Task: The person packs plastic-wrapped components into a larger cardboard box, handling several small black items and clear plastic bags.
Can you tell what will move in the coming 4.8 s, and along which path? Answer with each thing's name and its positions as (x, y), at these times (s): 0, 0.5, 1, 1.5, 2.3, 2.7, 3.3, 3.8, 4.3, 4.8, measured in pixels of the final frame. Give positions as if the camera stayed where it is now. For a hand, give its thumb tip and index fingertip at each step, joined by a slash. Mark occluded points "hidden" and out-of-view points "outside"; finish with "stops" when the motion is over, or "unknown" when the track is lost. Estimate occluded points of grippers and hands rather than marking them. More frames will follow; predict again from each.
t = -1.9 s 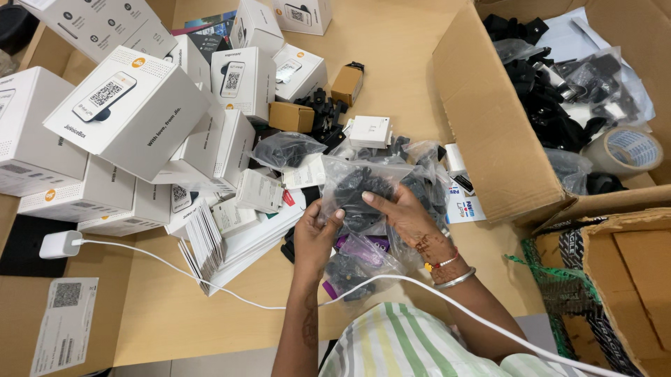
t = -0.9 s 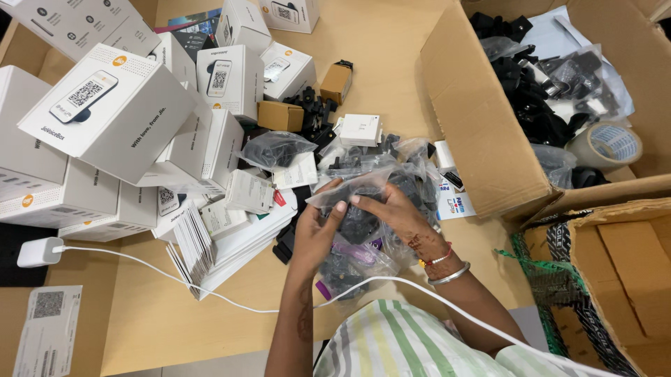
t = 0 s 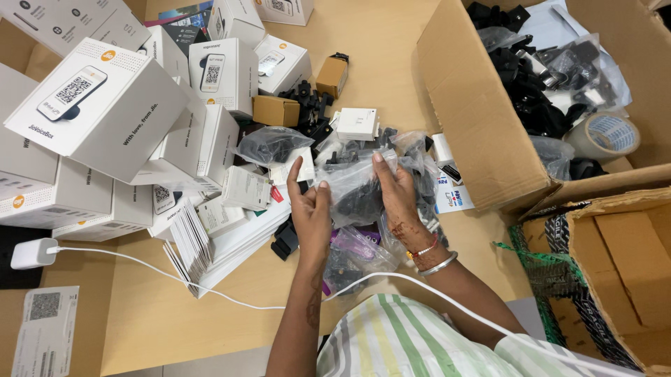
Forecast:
clear zip bag of black parts: (354, 191) (364, 182) (537, 52) (558, 27) outside hidden hidden hidden hidden hidden
clear zip bag with flat black mount: (394, 165) (394, 165) (394, 165) (394, 165) (394, 165) (394, 165) (394, 165) (383, 186) (376, 175) (363, 169)
left hand: (323, 183)/(315, 163) (356, 180)/(346, 176) (468, 82)/(458, 59) (516, 94)/(507, 59) (525, 86)/(520, 50) (503, 116)/(499, 82) (377, 198)/(360, 165) (372, 190)/(357, 164) (354, 172)/(360, 176) (346, 179)/(339, 168)
right hand: (379, 160)/(372, 164) (386, 159)/(371, 153) (526, 63)/(519, 61) (566, 38)/(565, 39) (550, 30)/(596, 7) (550, 25)/(584, 5) (385, 182)/(396, 158) (383, 188)/(402, 173) (379, 176)/(408, 142) (397, 161)/(377, 158)

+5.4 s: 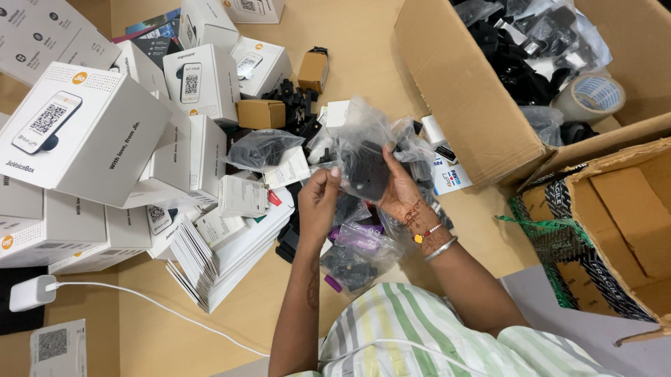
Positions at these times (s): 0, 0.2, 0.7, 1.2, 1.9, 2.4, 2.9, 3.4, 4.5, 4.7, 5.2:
clear zip bag with flat black mount: (362, 157) (368, 155) (360, 175) (363, 181) (381, 189) (394, 176) (426, 112) (532, 29) outside outside outside
left hand: (335, 170)/(341, 181) (333, 179)/(333, 188) (345, 170)/(347, 163) (336, 169)/(350, 183) (378, 199)/(367, 188) (381, 172)/(367, 162) (396, 98)/(371, 89) (483, 64)/(477, 38) (506, 93)/(500, 46) (509, 90)/(500, 45) (514, 85)/(503, 43)
right hand: (386, 148)/(365, 151) (392, 144)/(384, 140) (374, 156)/(370, 150) (381, 150)/(376, 148) (397, 154)/(400, 146) (413, 147)/(396, 143) (426, 136)/(436, 93) (536, 40)/(555, 22) (536, 0)/outside (537, 3)/outside (512, 26)/outside

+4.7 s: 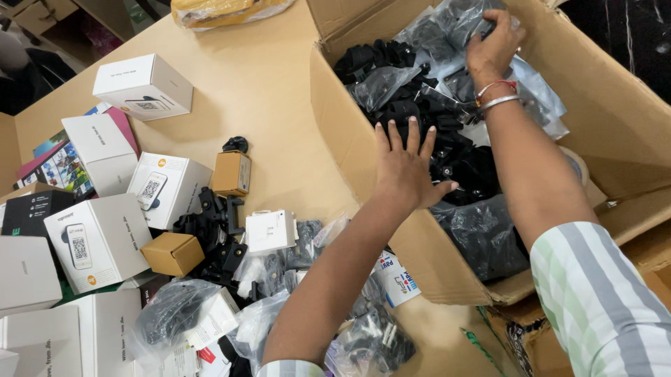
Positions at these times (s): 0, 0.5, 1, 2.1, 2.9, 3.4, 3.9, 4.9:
clear zip bag with flat black mount: (469, 21) (466, 30) (479, 47) hidden hidden (489, 51) stops
clear zip bag with rounded black component: (255, 330) (255, 330) (255, 330) (282, 343) (267, 346) (227, 372) (222, 373) (242, 363)
left hand: (452, 187)/(430, 126) (456, 183)/(432, 126) (456, 167)/(430, 121) (283, 371)/(249, 351) outside/(233, 357) outside outside outside
right hand: (475, 34)/(488, 10) (451, 65)/(447, 24) (468, 92)/(456, 73) (292, 334)/(295, 311) (269, 365)/(284, 308) outside/(239, 362) outside/(233, 354) outside/(246, 347)

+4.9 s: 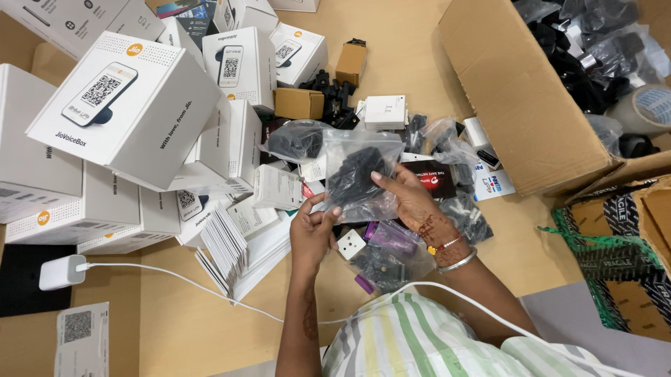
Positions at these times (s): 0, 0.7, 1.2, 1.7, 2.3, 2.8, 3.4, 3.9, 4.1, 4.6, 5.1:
clear zip bag with rounded black component: (359, 176) (360, 190) (361, 190) (379, 198) (406, 200) (440, 188) (510, 136) (611, 60) (617, 59) outside outside
left hand: (337, 209)/(330, 196) (344, 190)/(344, 183) (331, 185)/(349, 188) (349, 194)/(357, 182) (400, 202)/(392, 188) (431, 170)/(410, 165) (510, 130)/(472, 92) (585, 107)/(590, 63) (578, 114)/(599, 76) (589, 112)/(625, 75) (585, 119)/(629, 98)
right hand: (376, 174)/(371, 160) (372, 187)/(368, 169) (383, 173)/(375, 174) (404, 166)/(404, 168) (432, 169)/(423, 162) (460, 184)/(460, 164) (536, 134)/(540, 126) (642, 59)/(634, 55) (650, 62)/(641, 57) outside outside

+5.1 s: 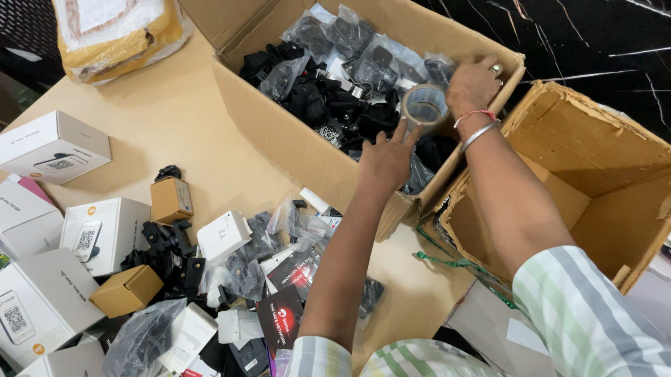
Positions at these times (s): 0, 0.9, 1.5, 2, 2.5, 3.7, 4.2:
clear zip bag with rounded black component: (442, 71) hidden hidden hidden hidden (475, 139) (475, 139)
small clear bag with black clip: (290, 221) (290, 221) (290, 221) (290, 221) (290, 221) (290, 221) (303, 252)
left hand: (398, 158)/(417, 123) (404, 159)/(415, 135) (413, 145)/(420, 131) (413, 150)/(424, 133) (415, 150)/(425, 132) (276, 330)/(265, 313) (268, 336)/(252, 317)
right hand: (462, 78)/(472, 60) (438, 101)/(434, 85) (443, 85)/(439, 75) (439, 65)/(440, 64) (432, 65)/(427, 60) (323, 237)/(317, 214) (301, 253)/(299, 248)

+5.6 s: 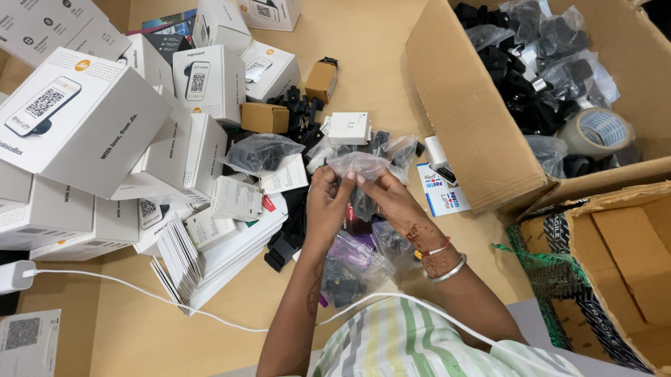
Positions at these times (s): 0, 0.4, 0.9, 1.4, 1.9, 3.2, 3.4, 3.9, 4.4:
small clear bag with black clip: (359, 175) (360, 179) (380, 190) (403, 153) (499, 103) (630, 122) (623, 128) hidden hidden
left hand: (351, 174)/(352, 175) (350, 172)/(341, 167) (385, 191)/(379, 173) (406, 157)/(391, 147) (482, 108)/(470, 101) (531, 145)/(530, 132) (531, 148)/(530, 133) (532, 145)/(531, 134) (548, 132)/(546, 122)
right hand: (361, 178)/(354, 166) (364, 176)/(355, 171) (394, 166)/(389, 156) (406, 173)/(414, 140) (493, 125)/(516, 84) (629, 133)/(637, 128) (625, 139)/(636, 132) (615, 145)/(618, 142) (631, 100)/(647, 78)

